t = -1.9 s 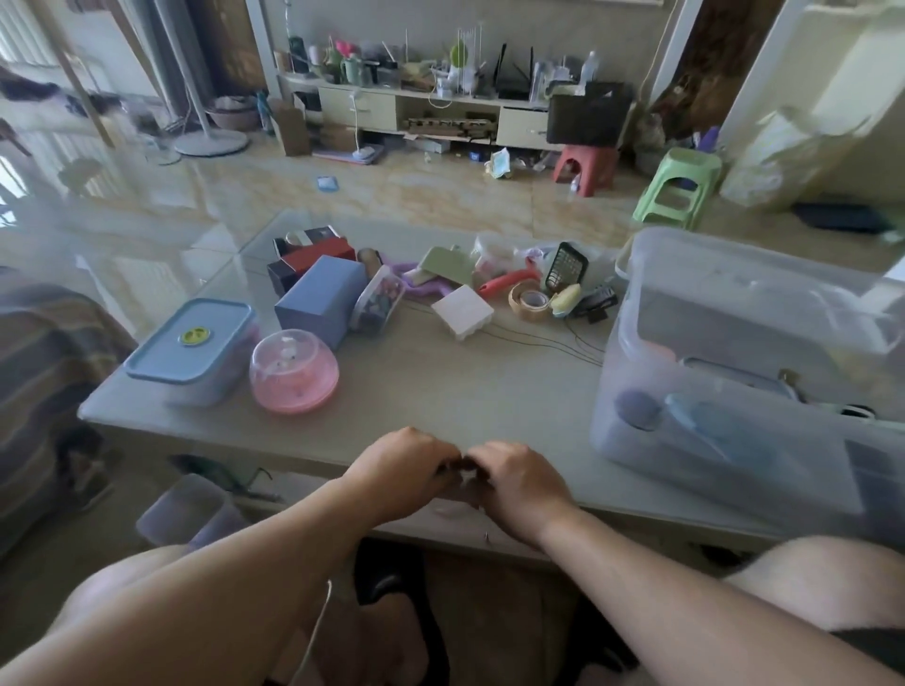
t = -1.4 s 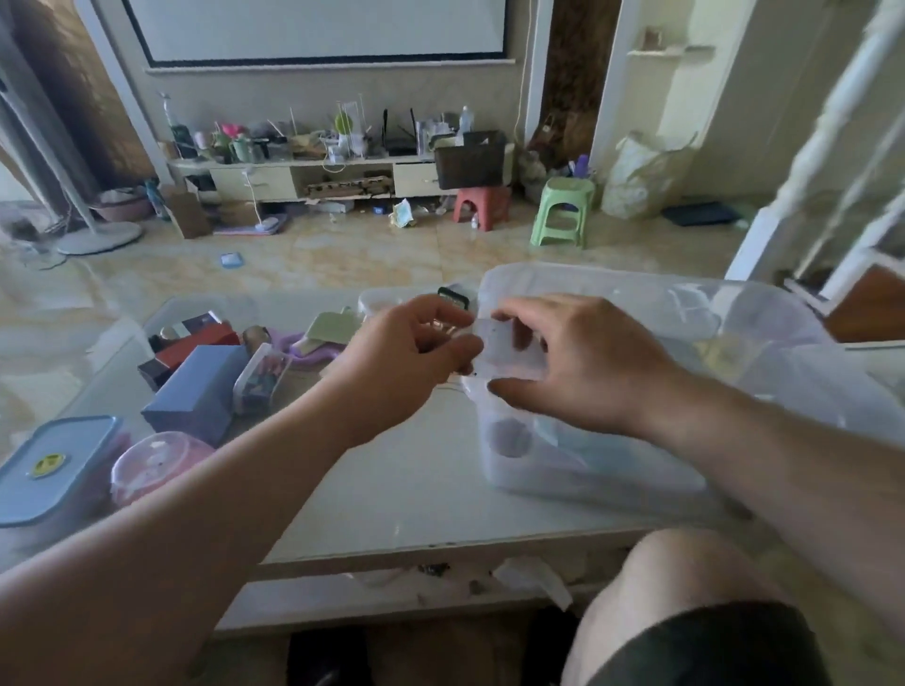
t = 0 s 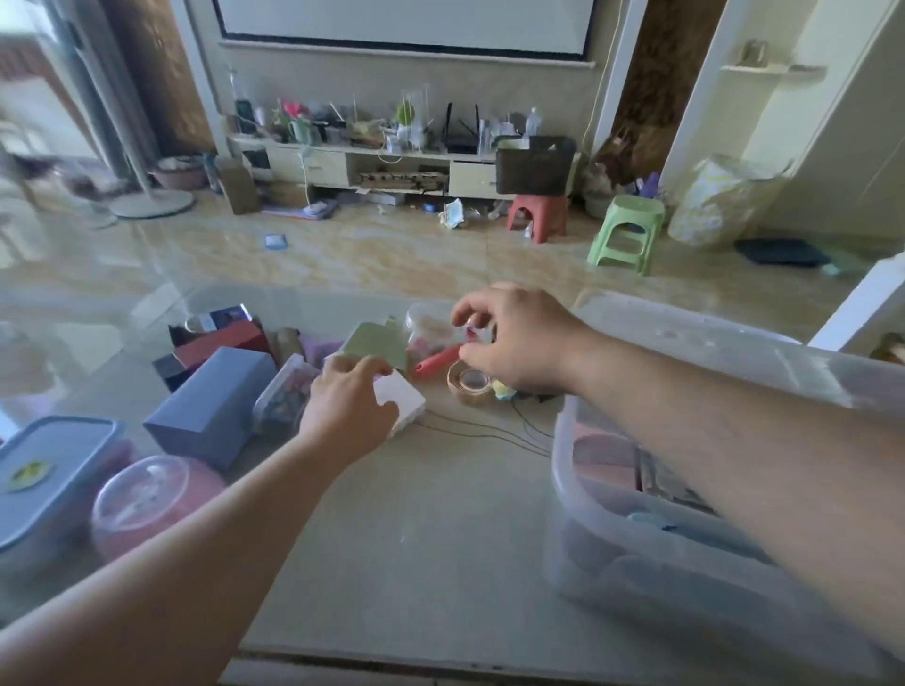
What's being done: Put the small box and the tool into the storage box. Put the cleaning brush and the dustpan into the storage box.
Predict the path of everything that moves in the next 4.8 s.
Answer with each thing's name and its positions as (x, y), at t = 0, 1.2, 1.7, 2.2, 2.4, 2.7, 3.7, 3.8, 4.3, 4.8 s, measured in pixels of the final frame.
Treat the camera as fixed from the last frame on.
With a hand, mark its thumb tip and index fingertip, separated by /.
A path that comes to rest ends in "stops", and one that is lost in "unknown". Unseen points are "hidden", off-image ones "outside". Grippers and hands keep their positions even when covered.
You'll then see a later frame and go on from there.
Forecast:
small clear box of colorful clips: (284, 395) (339, 422) (337, 489) (685, 388) (787, 468) (879, 552) outside outside (898, 578) (898, 578)
white square brush: (400, 399) (418, 450) (399, 503) (834, 431) outside (888, 600) hidden hidden hidden hidden
left hand: (394, 407)/(392, 373) (326, 463)/(328, 412) (310, 532)/(340, 447) (668, 461)/(682, 320) (782, 537)/(783, 409) (873, 604)/(876, 486) (859, 561)/outside (892, 572)/outside (890, 593)/(855, 518) (365, 388)/(371, 358)
right hand: (462, 347)/(451, 326) (370, 466)/(435, 429) (382, 548)/(421, 470) (883, 516)/(838, 361) outside/(894, 493) outside/(893, 605) outside outside outside/(872, 487) (659, 391)/(628, 350)

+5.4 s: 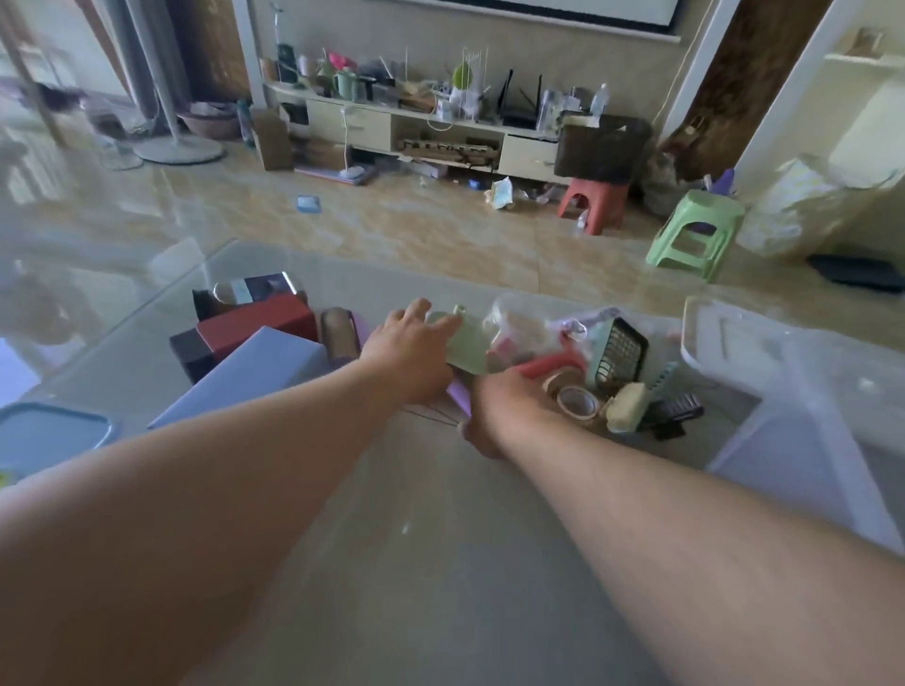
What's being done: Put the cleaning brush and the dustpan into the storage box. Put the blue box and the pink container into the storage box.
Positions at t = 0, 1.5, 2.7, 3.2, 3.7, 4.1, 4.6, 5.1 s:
small green dustpan: (464, 341) outside outside outside outside (882, 508) (887, 494) (887, 494)
purple lint roller with white roll: (458, 393) outside outside outside (864, 530) (813, 510) outside outside
blue rectangular box: (247, 375) (247, 375) (247, 375) (247, 375) (247, 375) (247, 375) (247, 375) (282, 385)
left hand: (448, 374)/(460, 318) outside outside outside (904, 611)/(873, 602) outside/(867, 583) outside (262, 447)/(237, 352)
right hand: (479, 413)/(470, 384) outside outside outside outside outside outside (435, 461)/(416, 412)

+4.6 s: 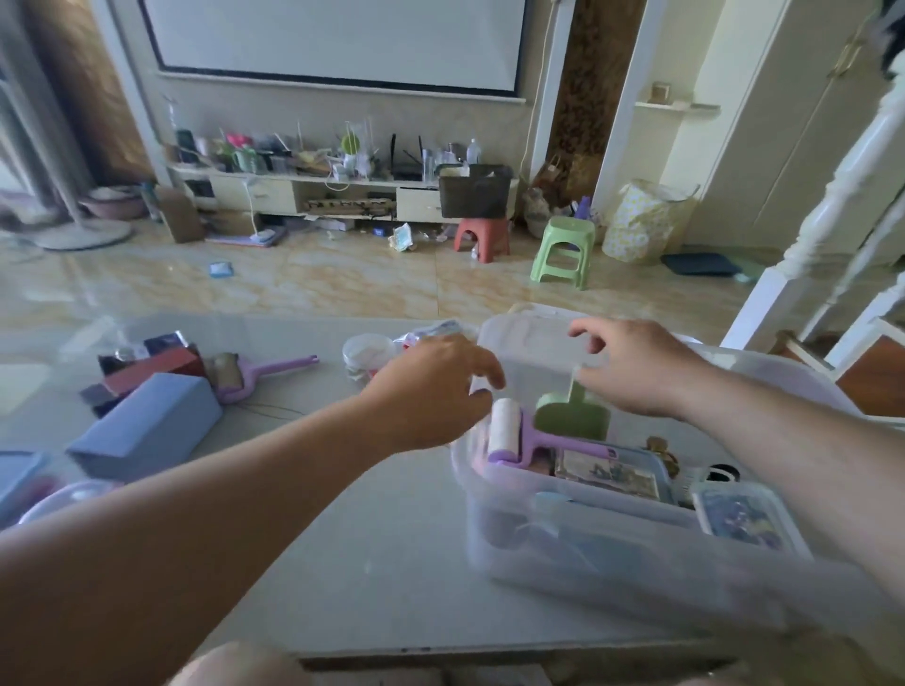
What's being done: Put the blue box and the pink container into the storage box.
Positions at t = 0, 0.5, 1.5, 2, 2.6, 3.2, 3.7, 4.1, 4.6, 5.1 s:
blue rectangular box: (146, 426) (171, 418) (430, 276) (619, 440) (581, 435) (542, 482) (549, 477) stops
round pink container with clear dome: (68, 501) (68, 501) (68, 501) (68, 501) (68, 501) (68, 501) (68, 501) (60, 538) (168, 501) (453, 305)
left hand: (486, 392)/(506, 387) (158, 446)/(136, 388) (385, 334)/(376, 238) (583, 377)/(596, 364) (573, 400)/(578, 387) (531, 425)/(531, 428) (246, 478)/(265, 440) (112, 571)/(92, 467) (203, 558)/(168, 456) (441, 371)/(425, 230)
right hand: (580, 369)/(566, 332) (269, 427)/(260, 403) (455, 342)/(468, 254) (657, 408)/(659, 415) (642, 491)/(616, 398) (588, 481)/(574, 452) (367, 442)/(348, 394) (192, 539)/(185, 492) (156, 541)/(225, 446) (456, 304)/(492, 253)

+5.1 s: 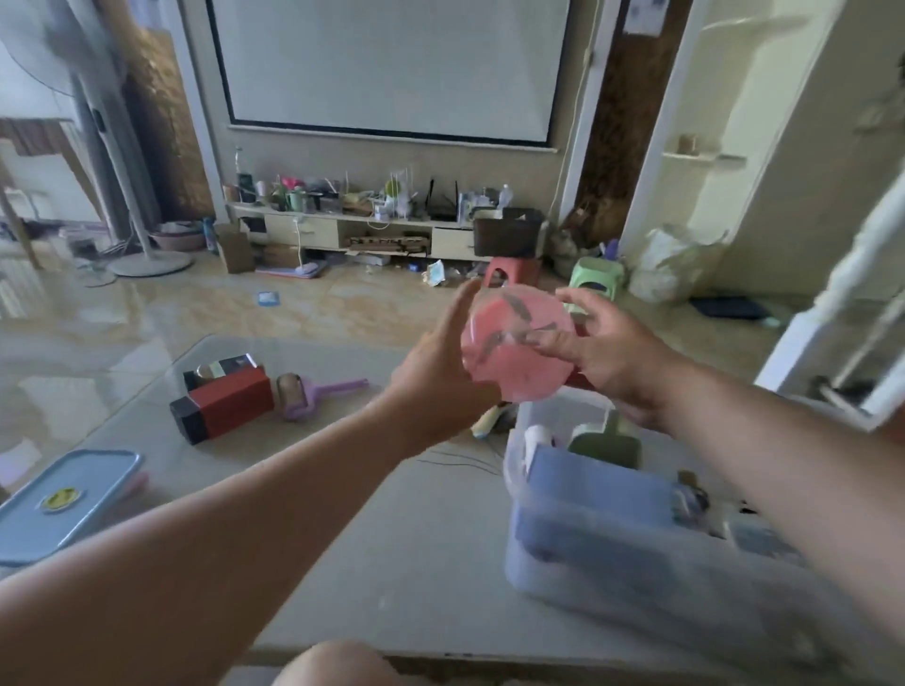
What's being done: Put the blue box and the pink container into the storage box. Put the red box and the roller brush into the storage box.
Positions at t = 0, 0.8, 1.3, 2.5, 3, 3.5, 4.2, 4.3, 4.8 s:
round pink container with clear dome: (518, 341) (598, 433) (526, 435) stops
red box with black end: (223, 405) (223, 405) (223, 405) (254, 445) (295, 543) (243, 574) (695, 408) (728, 425) (693, 456)
brown jar with black lid: (221, 371) (221, 371) (221, 371) (275, 395) (317, 481) (277, 509) (854, 385) (836, 423) (740, 493)
purple lint roller with brown roll: (301, 395) (301, 395) (301, 395) (328, 421) (391, 487) (412, 491) (412, 491) hidden hidden
left hand: (498, 394)/(487, 280) (590, 443)/(574, 427) (417, 451)/(430, 413) (280, 443)/(278, 395) (311, 568)/(330, 473) (215, 622)/(213, 561) (660, 441)/(650, 367) (691, 450)/(686, 383) (665, 475)/(663, 420)
right hand: (514, 340)/(539, 299) (577, 435)/(596, 463) (499, 391)/(490, 371) (314, 447)/(317, 401) (356, 516)/(349, 445) (323, 528)/(293, 488) (830, 407)/(854, 362) (807, 444)/(827, 403) (752, 502)/(737, 494)

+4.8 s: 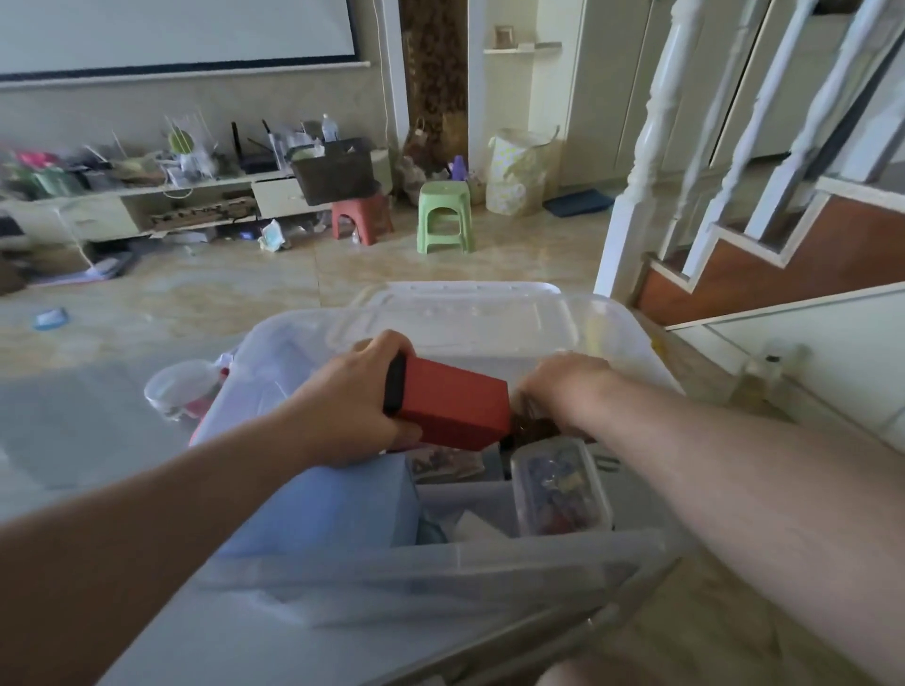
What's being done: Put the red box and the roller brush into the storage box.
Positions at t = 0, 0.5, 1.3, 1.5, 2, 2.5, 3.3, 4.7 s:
round pink container with clear dome: (106, 486) (106, 486) (106, 486) (349, 439) (349, 437) (348, 426) stops
red box with black end: (448, 403) (463, 417) (475, 354) (466, 399) (443, 425) (439, 433) hidden (446, 437)
brown jar with black lid: (530, 417) (561, 413) (545, 425) stops
purple lint roller with brown roll: hidden hidden hidden hidden hidden hidden (127, 549) outside
small round clear tub: (159, 393) (159, 393) (159, 393) (159, 393) (159, 393) (159, 393) (159, 393) (41, 337)
left hand: (424, 434)/(412, 368) (427, 447)/(436, 362) (407, 369)/(412, 352) (381, 410)/(380, 395) (375, 397)/(353, 363) (375, 399)/(359, 378) (103, 574)/(105, 506) outside
right hand: (546, 422)/(537, 413) (551, 390)/(512, 385) (501, 393)/(496, 324) (488, 427)/(490, 378) (483, 451)/(455, 398) (443, 439)/(445, 376) (40, 479)/(9, 431) (71, 393)/(31, 272)

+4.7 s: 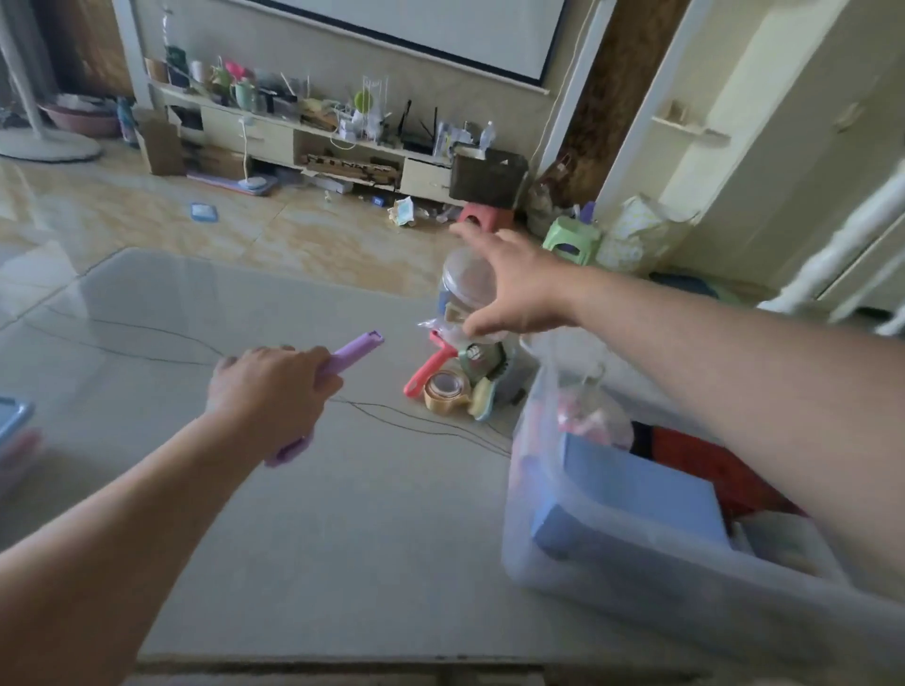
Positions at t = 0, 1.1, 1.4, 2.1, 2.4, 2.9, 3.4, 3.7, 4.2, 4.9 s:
purple lint roller with brown roll: (300, 403) (533, 398) (520, 373) (565, 391) stops
small round clear tub: (470, 283) (695, 422) (695, 424) hidden hidden hidden hidden hidden hidden hidden
red lint roller: (431, 364) (431, 364) (431, 364) (431, 364) (431, 364) (431, 351) (418, 376) (507, 284) (747, 416) (695, 414)
dark green grater: (484, 361) (484, 361) (484, 361) (484, 361) (484, 361) (478, 370) (473, 358) (586, 280) (814, 438) (747, 471)
left hand: (331, 368)/(314, 384) (620, 427)/(625, 417) (590, 399)/(607, 388) (441, 374)/(450, 350) (419, 400)/(427, 365) (452, 400)/(439, 378) (371, 367)/(386, 349) (471, 282)/(450, 296) (728, 397)/(690, 390) (667, 385)/(685, 389)
right hand: (465, 332)/(455, 227) (723, 462)/(696, 375) (718, 453)/(690, 376) (589, 364)/(552, 311) (452, 336)/(435, 314) (473, 358)/(459, 349) (481, 339)/(461, 346) (607, 274)/(576, 260) (820, 433)/(793, 416) (737, 418)/(739, 436)

